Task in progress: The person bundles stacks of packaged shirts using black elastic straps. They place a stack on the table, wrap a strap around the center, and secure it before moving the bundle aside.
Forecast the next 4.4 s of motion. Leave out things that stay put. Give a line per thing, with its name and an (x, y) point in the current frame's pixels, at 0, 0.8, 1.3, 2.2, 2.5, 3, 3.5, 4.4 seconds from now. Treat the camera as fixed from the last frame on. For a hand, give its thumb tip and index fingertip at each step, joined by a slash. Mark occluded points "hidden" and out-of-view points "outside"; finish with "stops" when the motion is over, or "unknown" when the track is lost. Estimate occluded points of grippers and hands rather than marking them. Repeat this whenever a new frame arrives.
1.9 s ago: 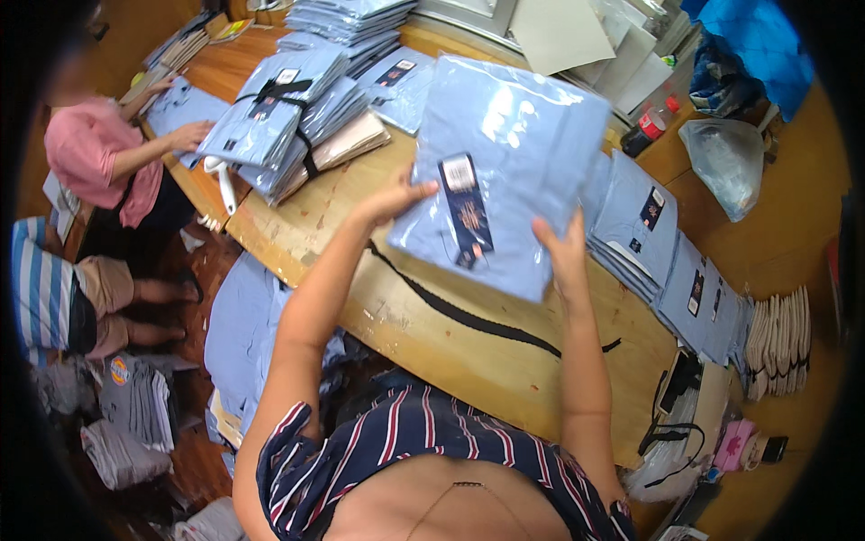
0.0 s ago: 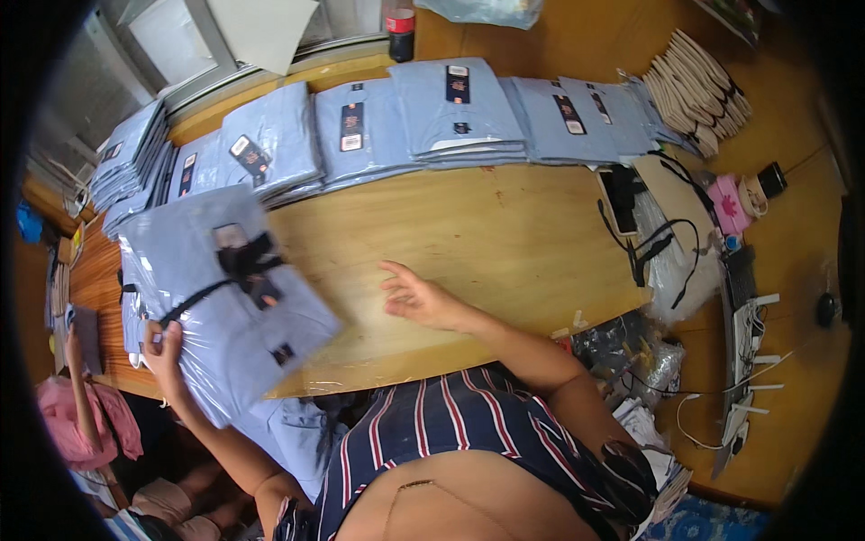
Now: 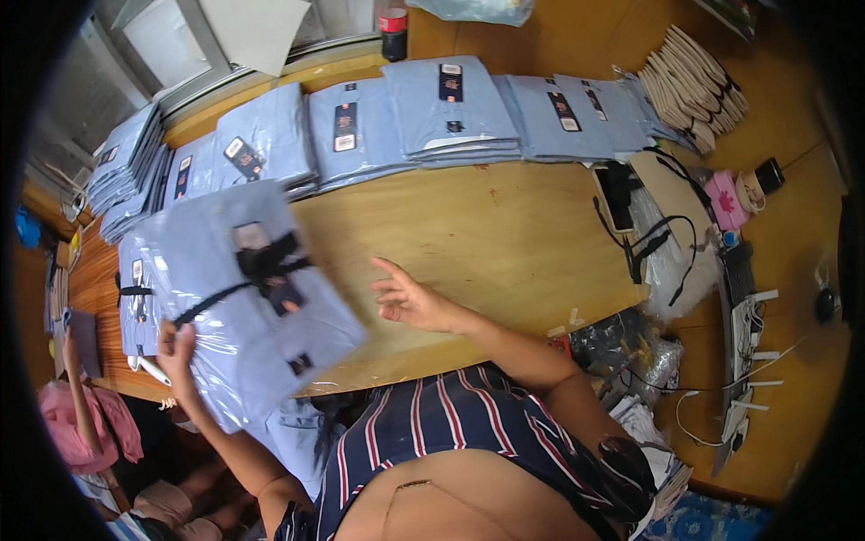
light blue packaged shirt: (246, 300) (445, 286) (440, 283) (449, 280) (477, 270) (683, 93) (611, 93) (608, 112)
black elastic strap: (257, 275) (460, 273) (358, 270) (530, 253) (522, 260) stops
left hand: (185, 324)/(178, 331) (430, 268)/(423, 257) (294, 213)/(296, 212) (393, 322)/(372, 298) (409, 316)/(396, 290) (475, 229)/(468, 190) (392, 304)/(378, 277) (394, 311)/(375, 308)
right hand: (389, 305)/(382, 259) (489, 269)/(490, 256) (478, 275)/(481, 270) (574, 198)/(577, 183) (512, 217)/(499, 167) (690, 139)/(702, 137) (609, 124)/(625, 122) (560, 140)/(573, 122)

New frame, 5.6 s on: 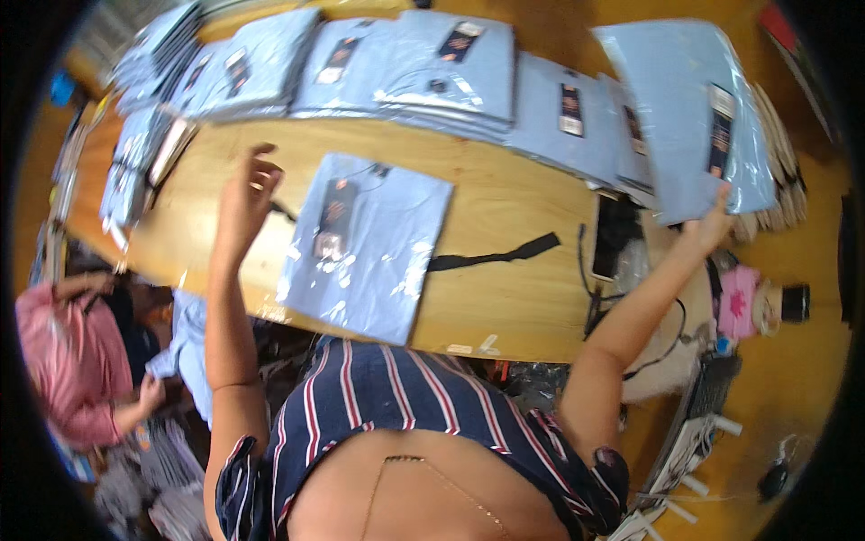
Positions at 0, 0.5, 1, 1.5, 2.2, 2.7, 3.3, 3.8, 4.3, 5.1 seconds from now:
light blue packaged shirt: (687, 119) (648, 136) (648, 136) hidden hidden hidden hidden hidden hidden hidden
light blue packaged shirt: (365, 246) (380, 223) (695, 108) (656, 137) stops
stack of light blue packaged shirts: (135, 165) (135, 165) (135, 165) (135, 165) (135, 165) (142, 165) (160, 241) (207, 272) (261, 252) (268, 243)
black elastic strap: (466, 260) (466, 260) (466, 260) (456, 264) (609, 218) hidden hidden hidden hidden hidden
black elastic strap: (130, 166) (130, 166) (130, 166) (130, 166) (130, 166) (133, 159) (153, 243) (208, 259) (283, 246) (342, 258)
left hand: (278, 178)/(272, 154) (320, 256)/(304, 240) (316, 244)/(321, 217) (444, 269)/(447, 258) (147, 183)/(152, 179) (142, 153)/(158, 153) (170, 265)/(179, 263) (205, 314)/(208, 305) (248, 233)/(245, 210) (192, 174)/(190, 173)
right hand: (719, 179)/(726, 175) (458, 187)/(470, 127) (709, 172)/(715, 171) (456, 276)/(458, 234) (602, 237)/(619, 208) (429, 283)/(431, 249) (343, 242)/(340, 219) (247, 207)/(253, 182) (326, 269)/(339, 263) (466, 242)/(470, 241)

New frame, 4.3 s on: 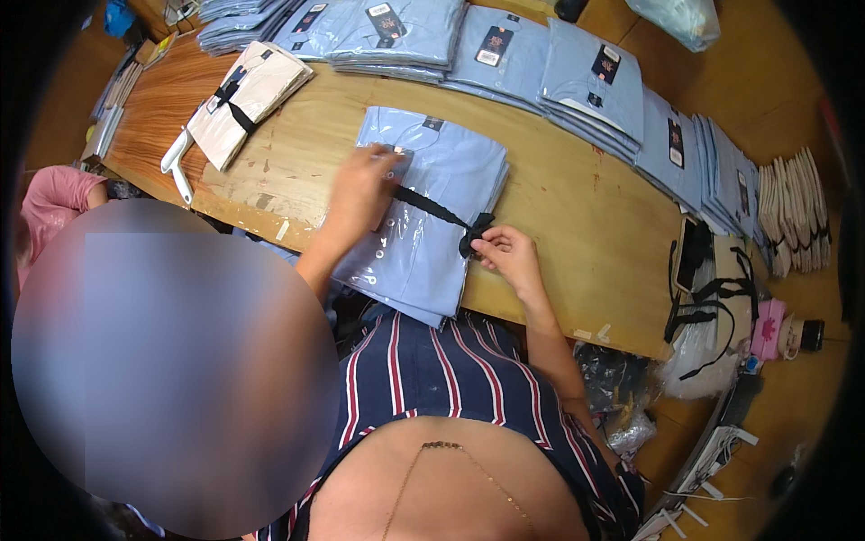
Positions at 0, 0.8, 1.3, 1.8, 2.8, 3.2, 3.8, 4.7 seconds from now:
stack of light blue packaged shirts: (422, 214) (436, 206) (452, 194) (495, 205) (471, 203) (622, 340) (646, 368) (663, 342)
light blue packaged shirt: hidden hidden hidden hidden (396, 183) (396, 183) (440, 205) (218, 245)
black elastic strap: (439, 212) (527, 234) (313, 164) stops
left hand: (397, 192)/(402, 166) (349, 111)/(343, 110) (405, 210)/(382, 177) (396, 211)/(378, 178) (457, 226)/(444, 184) (432, 184)/(429, 158) (381, 194)/(368, 199) (179, 203)/(166, 212)
right hand: (472, 244)/(480, 240) (604, 239)/(605, 239) (506, 195)/(529, 187) (598, 220)/(608, 194) (540, 213)/(543, 196) (639, 306)/(637, 290) (668, 315)/(674, 305) (670, 301)/(676, 293)

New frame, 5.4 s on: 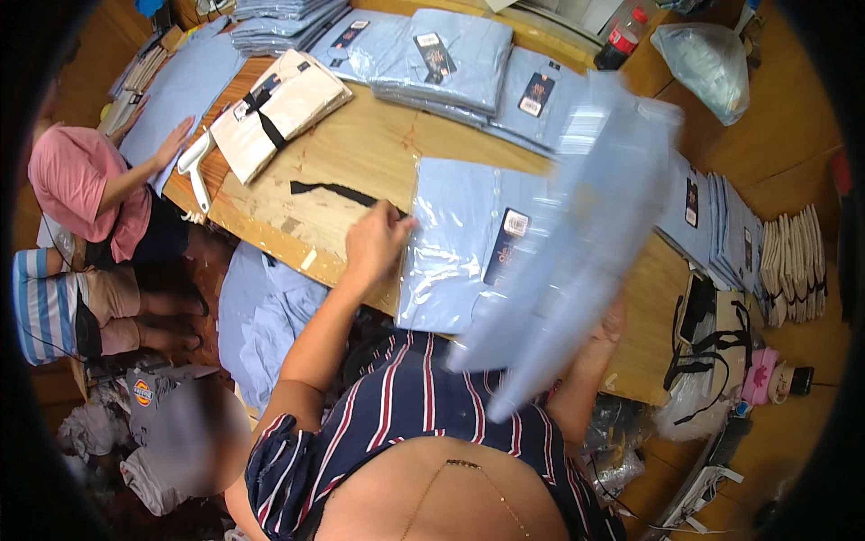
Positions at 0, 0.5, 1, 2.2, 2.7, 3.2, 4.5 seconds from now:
light blue packaged shirt with slanted tag: (443, 57) (448, 53) (452, 48) (477, 243) (483, 253) (481, 267) (473, 265)
stack of light blue packaged shirts: (574, 243) (485, 247) (482, 246) (479, 247) (482, 256) (481, 276) (473, 269)
black elastic strap: (341, 191) (341, 191) (341, 191) (341, 191) (341, 191) (341, 191) (393, 231)
left hand: (408, 213)/(389, 214) (405, 67)/(400, 79) (415, 50)/(412, 55) (444, 245)/(412, 192) (498, 141)/(485, 146) (476, 170)/(463, 186) (356, 230)/(351, 221)
right hand: (617, 276)/(604, 254) (535, 251)/(554, 244) (534, 252)/(558, 245) (547, 257)/(558, 228) (496, 137)/(504, 155) (491, 172)/(498, 190) (570, 244)/(569, 238)

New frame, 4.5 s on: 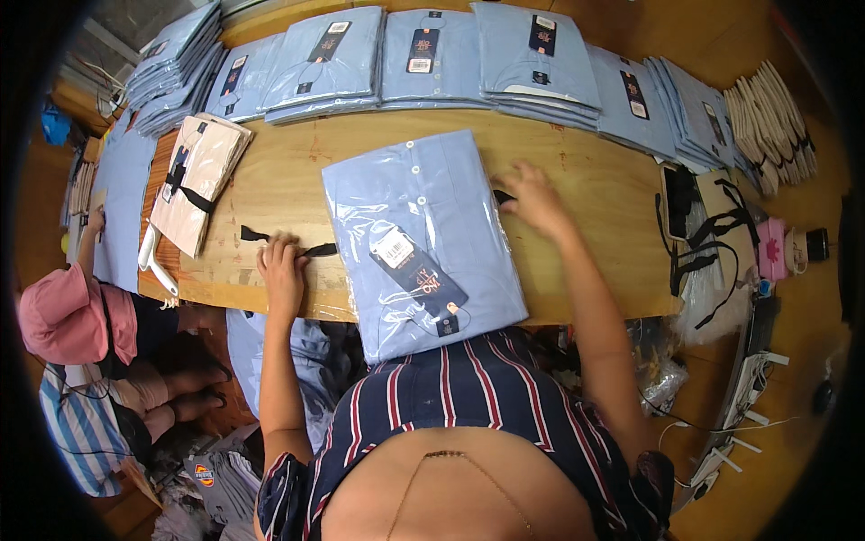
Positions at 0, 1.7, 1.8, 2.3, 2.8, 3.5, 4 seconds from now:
stack of light blue packaged shirts: (423, 248) (439, 257) (439, 255) (429, 259) (429, 257) (361, 264) (374, 260)
black elastic strap: (318, 250) (514, 237) (512, 245) (479, 244) (497, 236) (341, 211) (365, 240)
left hand: (302, 257)/(293, 251) (495, 251)/(497, 244) (500, 249)/(500, 249) (482, 243)/(494, 239) (482, 249)/(492, 247) (229, 192)/(257, 186) (228, 217)/(235, 215)
right hand: (510, 185)/(508, 179) (527, 253)/(527, 246) (519, 253)/(516, 239) (491, 266)/(486, 263) (502, 235)/(499, 231) (354, 157)/(359, 205) (442, 179)/(463, 224)

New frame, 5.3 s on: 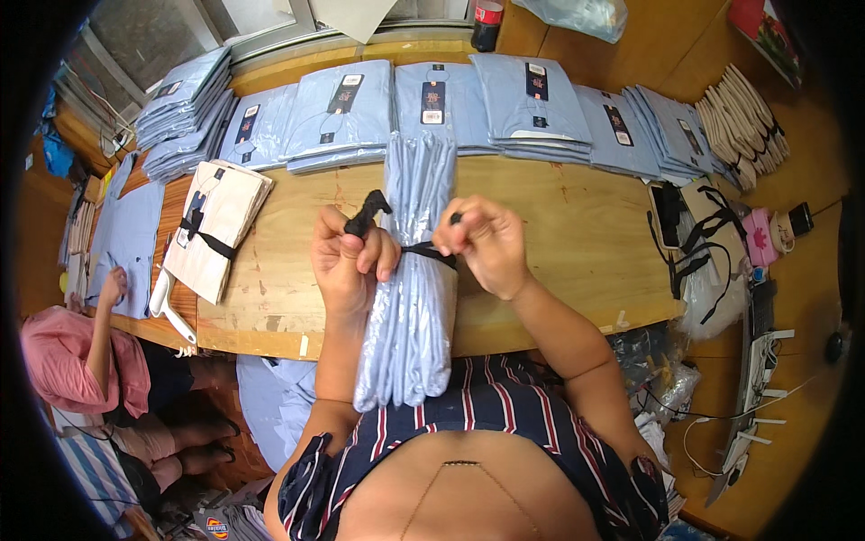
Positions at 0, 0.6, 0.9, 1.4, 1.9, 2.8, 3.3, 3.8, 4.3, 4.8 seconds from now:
stack of light blue packaged shirts: (409, 270) (393, 268) (391, 275) (415, 274) (416, 274) (486, 246) (538, 177) (549, 238) (517, 232) (538, 218)
black elastic strap: (416, 248) (412, 238) (387, 229) (426, 255) (439, 281) (487, 217) (528, 224) (549, 224) (562, 224) (572, 224)
left hand: (346, 233)/(348, 241) (406, 234)/(402, 236) (395, 234)/(395, 238) (421, 268)/(414, 257) (417, 262)/(414, 263) (408, 241)/(398, 231) (485, 250)/(447, 163) (513, 327)/(503, 213) (508, 294)/(444, 209) (512, 223)/(470, 228)
right hand: (468, 211)/(463, 238) (440, 176)/(439, 219) (366, 217)/(369, 203) (453, 318)/(462, 314) (443, 229)/(422, 222) (572, 213)/(558, 219) (595, 230)/(622, 174) (617, 293)/(666, 188) (553, 269)/(560, 191) (604, 193)/(602, 185)

